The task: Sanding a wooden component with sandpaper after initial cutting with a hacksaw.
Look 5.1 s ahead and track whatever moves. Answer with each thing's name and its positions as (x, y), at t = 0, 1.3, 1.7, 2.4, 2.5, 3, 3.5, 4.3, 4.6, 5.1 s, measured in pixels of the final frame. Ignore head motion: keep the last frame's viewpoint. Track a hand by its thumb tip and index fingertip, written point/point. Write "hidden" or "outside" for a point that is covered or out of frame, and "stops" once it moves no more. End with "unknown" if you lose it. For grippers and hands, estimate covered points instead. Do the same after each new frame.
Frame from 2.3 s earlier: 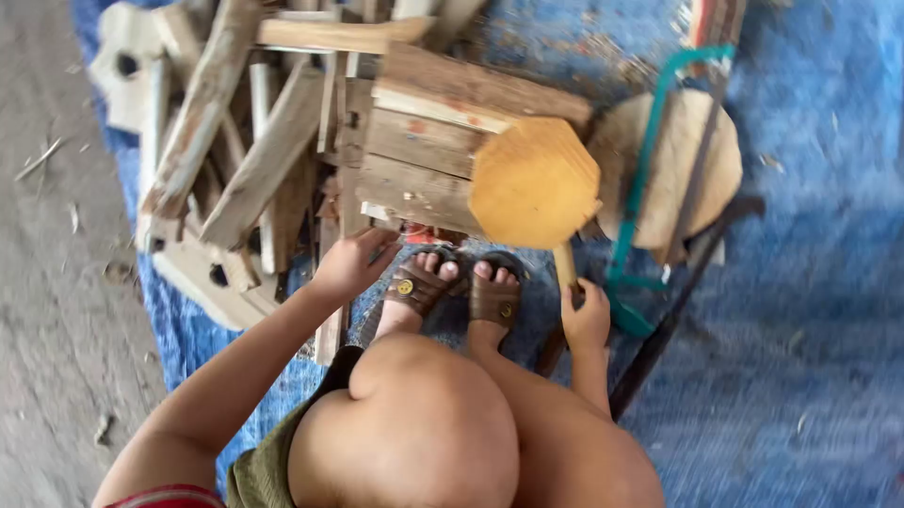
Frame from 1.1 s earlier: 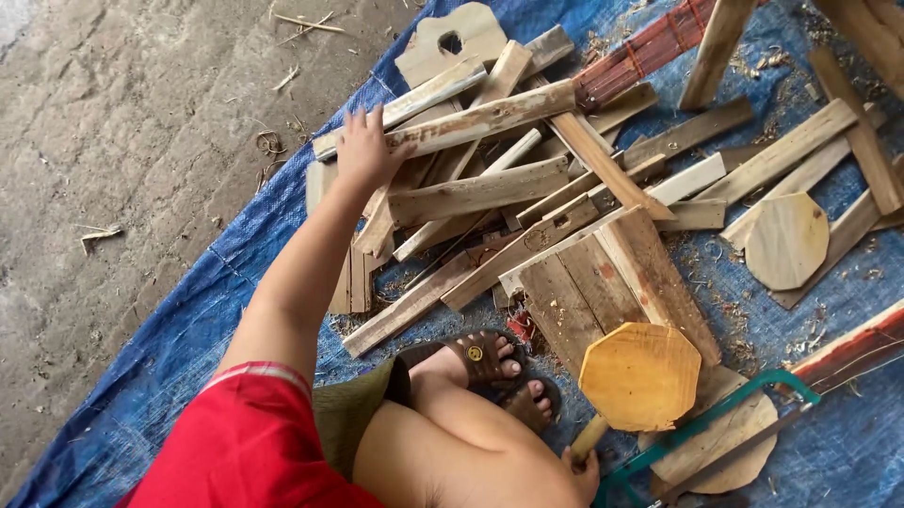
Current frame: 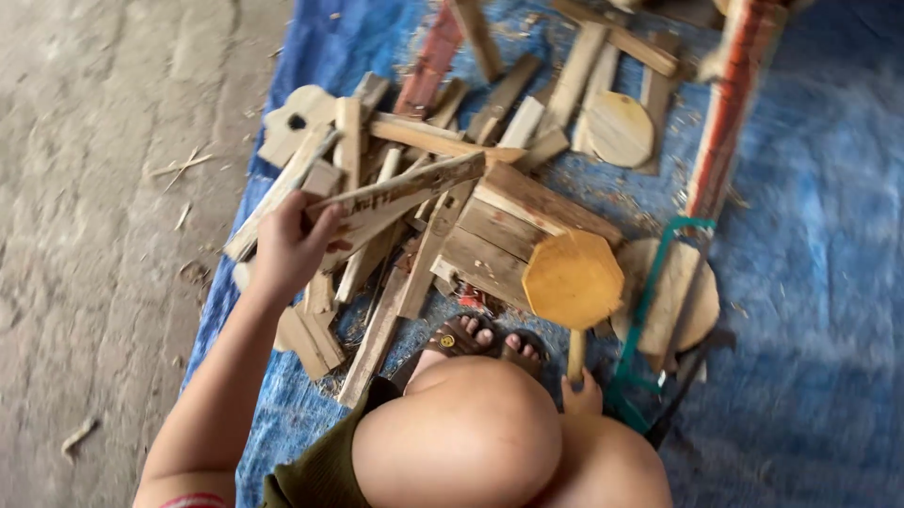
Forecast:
wooden slat with brown bark patches: (393, 196) (477, 189) (470, 186) (490, 206) (492, 209) (478, 220) (486, 230) (492, 267) (479, 244) (483, 246)
small piece of sandpaper: (692, 374) (692, 374) (700, 368) (703, 448) (699, 457) (683, 395) (588, 253) hidden hidden hidden
left hand: (341, 211)/(335, 215) (450, 182)/(454, 173) (439, 181)/(431, 169) (475, 216)/(448, 216) (479, 222)/(456, 204) (458, 240)/(445, 227) (457, 254)/(439, 239) (485, 296)/(457, 282) (469, 258)/(440, 252) (468, 265)/(433, 256)
right hand: (564, 376)/(583, 367) (704, 405)/(701, 396) (695, 387)/(690, 374) (718, 461)/(724, 455) (716, 468)/(723, 461) (671, 411)/(694, 402) (576, 248)/(577, 240) (519, 256)/(502, 243) (519, 252)/(505, 239) (522, 257)/(514, 238)

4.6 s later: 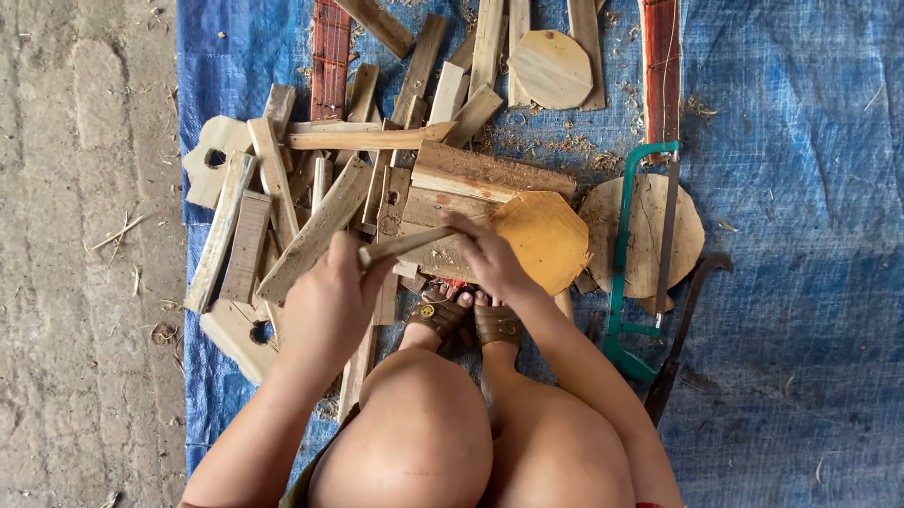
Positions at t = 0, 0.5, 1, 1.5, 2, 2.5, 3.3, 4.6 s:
wooden slat with brown bark patches: (407, 243) (411, 244) (414, 215) (417, 202) (422, 201) (401, 198) (424, 203) (426, 207)
left hand: (392, 264)/(359, 266) (392, 272)/(352, 272) (382, 210)/(353, 181) (420, 216)/(391, 157) (418, 179)/(388, 177) (380, 167)/(367, 174) (447, 195)/(422, 181) (456, 198)/(430, 183)
right hand: (460, 236)/(444, 226) (469, 239)/(458, 220) (476, 216)/(474, 210) (475, 208)/(471, 202) (478, 203)/(474, 226) (460, 218)/(449, 193) (436, 206)/(432, 195) (451, 204)/(442, 198)

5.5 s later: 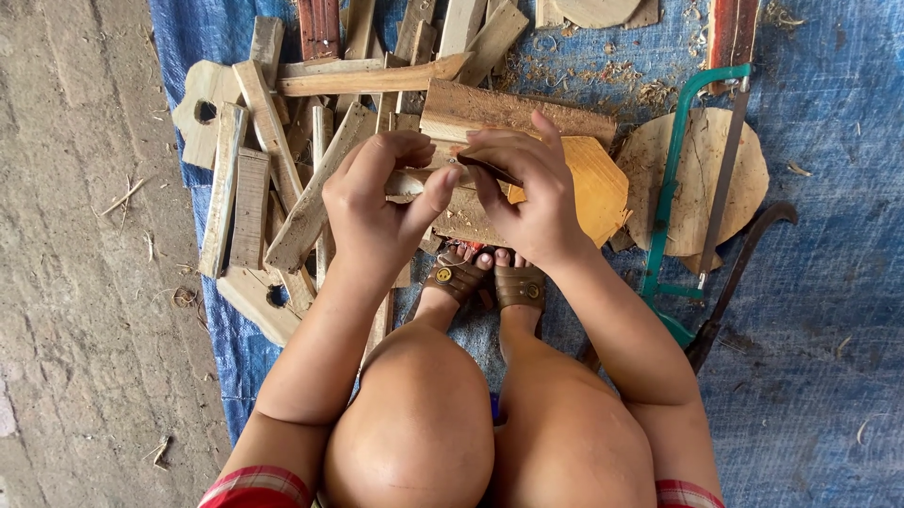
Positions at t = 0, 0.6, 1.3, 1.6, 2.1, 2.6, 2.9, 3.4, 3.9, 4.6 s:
wooden slat with brown bark patches: (421, 181) (425, 188) (425, 184) (425, 183) (422, 184) (421, 186) (424, 185) (423, 187) (449, 181) (435, 212)
small piece of sandpaper: (480, 165) hidden hidden hidden hidden hidden (471, 169) (486, 163) (499, 157) hidden
left hand: (457, 169)/(424, 151) (468, 177)/(435, 158) (467, 174)/(434, 155) (466, 174)/(432, 155) (462, 172)/(429, 153) (461, 172)/(430, 154) (461, 176)/(431, 156) (464, 174)/(433, 156) (442, 172)/(419, 156) (371, 253)/(367, 229)
right hand: (470, 167)/(470, 164) (457, 181)/(459, 179) (469, 172)/(472, 170) (471, 169)/(475, 164) (460, 182)/(457, 174) (455, 180)/(460, 178) (463, 175)/(478, 172) (458, 180)/(459, 178) (501, 153)/(497, 147) (482, 191)/(473, 176)

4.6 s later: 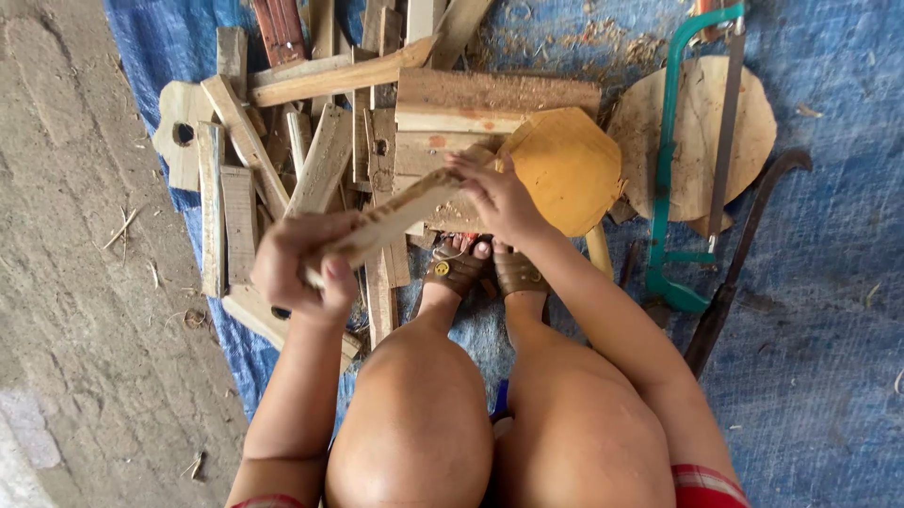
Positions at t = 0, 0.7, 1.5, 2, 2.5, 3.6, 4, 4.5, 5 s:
left hand: (337, 263)/(335, 238) (353, 281)/(331, 260) (379, 296)/(349, 282) (391, 303)/(356, 288) stops
right hand: (459, 180)/(448, 165) (438, 225)/(415, 209) (488, 164)/(475, 141) (467, 207)/(441, 199) (466, 204)/(443, 198) (469, 190)/(444, 188) (468, 189)/(455, 189) (478, 197)/(456, 185) (467, 187)/(451, 188)

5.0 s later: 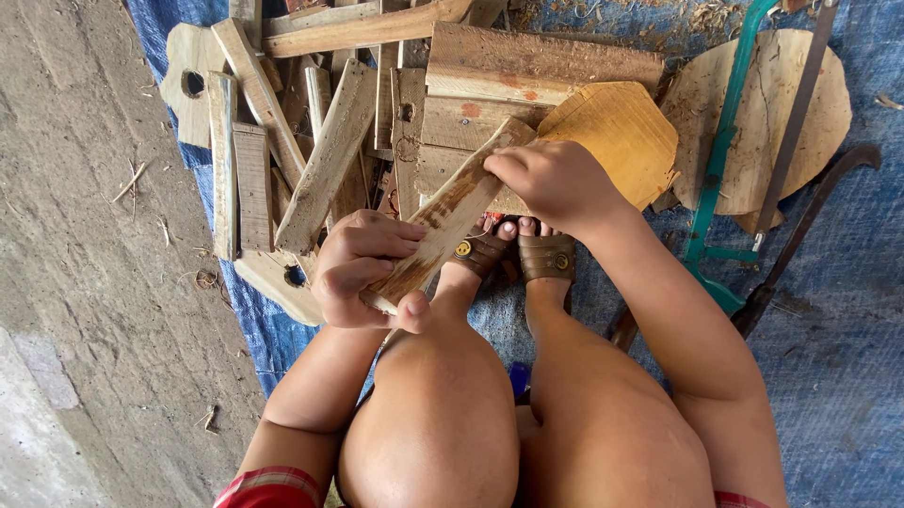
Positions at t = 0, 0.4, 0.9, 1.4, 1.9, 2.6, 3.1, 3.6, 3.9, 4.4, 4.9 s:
wooden slat with brown bark patches: (448, 214) (448, 214) (448, 213) (447, 213) (448, 213) (448, 213) (447, 212) (448, 214) (448, 214) (456, 209) (475, 202)
left hand: (426, 298)/(389, 277) (429, 297)/(391, 274) (428, 297)/(392, 276) (427, 298)/(392, 275) (428, 295)/(392, 274) (427, 300)/(393, 278) (426, 301)/(391, 276) (426, 297)/(390, 275) (428, 298)/(392, 277) (430, 291)/(396, 274) (451, 291)/(425, 269)
right hand: (507, 167)/(489, 167) (516, 173)/(497, 166) (509, 176)/(491, 165) (508, 175)/(495, 169) (497, 169)/(492, 165) (534, 151)/(511, 138) (530, 178)/(513, 164) (529, 171)/(521, 167) (541, 171)/(527, 160) (512, 151)/(499, 149) (528, 143)/(527, 146)

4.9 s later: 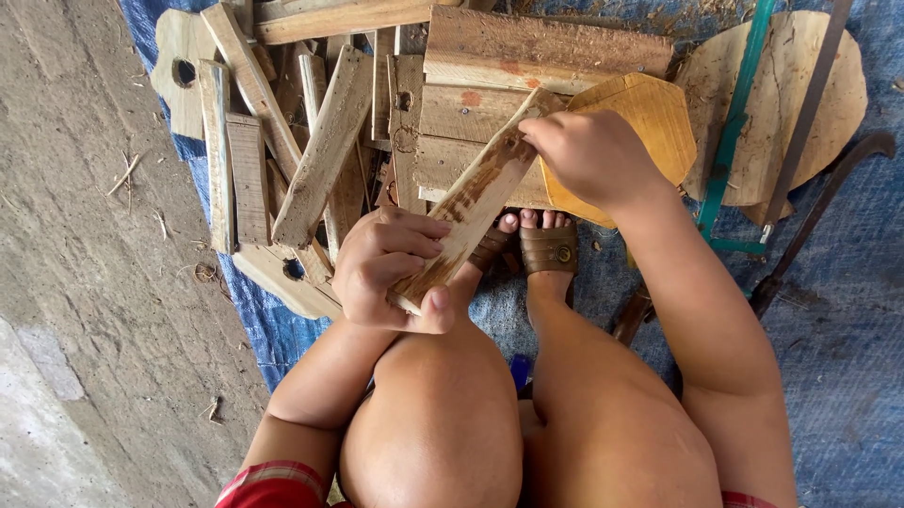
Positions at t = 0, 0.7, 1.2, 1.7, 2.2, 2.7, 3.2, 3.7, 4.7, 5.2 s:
wooden slat with brown bark patches: (475, 200) (479, 200) (480, 200) (489, 200) (491, 199) (501, 191) (507, 194) (506, 197) (508, 207) (492, 200)
small piece of sandpaper: hidden hidden hidden (555, 82) (567, 88) (569, 91) (581, 95) (578, 98) (565, 96) (566, 87)
left hand: (450, 294)/(423, 271) (455, 294)/(433, 270) (453, 294)/(435, 270) (449, 286)/(429, 271) (455, 285)/(432, 269) (466, 276)/(440, 261) (477, 296)/(447, 269) (468, 300)/(447, 272) (475, 313)/(472, 284) (492, 281)/(375, 257)
right hand: (531, 134)/(530, 137) (541, 133)/(547, 147) (540, 125)/(551, 150) (578, 89)/(564, 73) (584, 84)/(592, 95) (578, 109)/(580, 86) (588, 117)/(590, 105) (572, 122)/(571, 111) (559, 114)/(553, 109) (574, 91)/(566, 89)

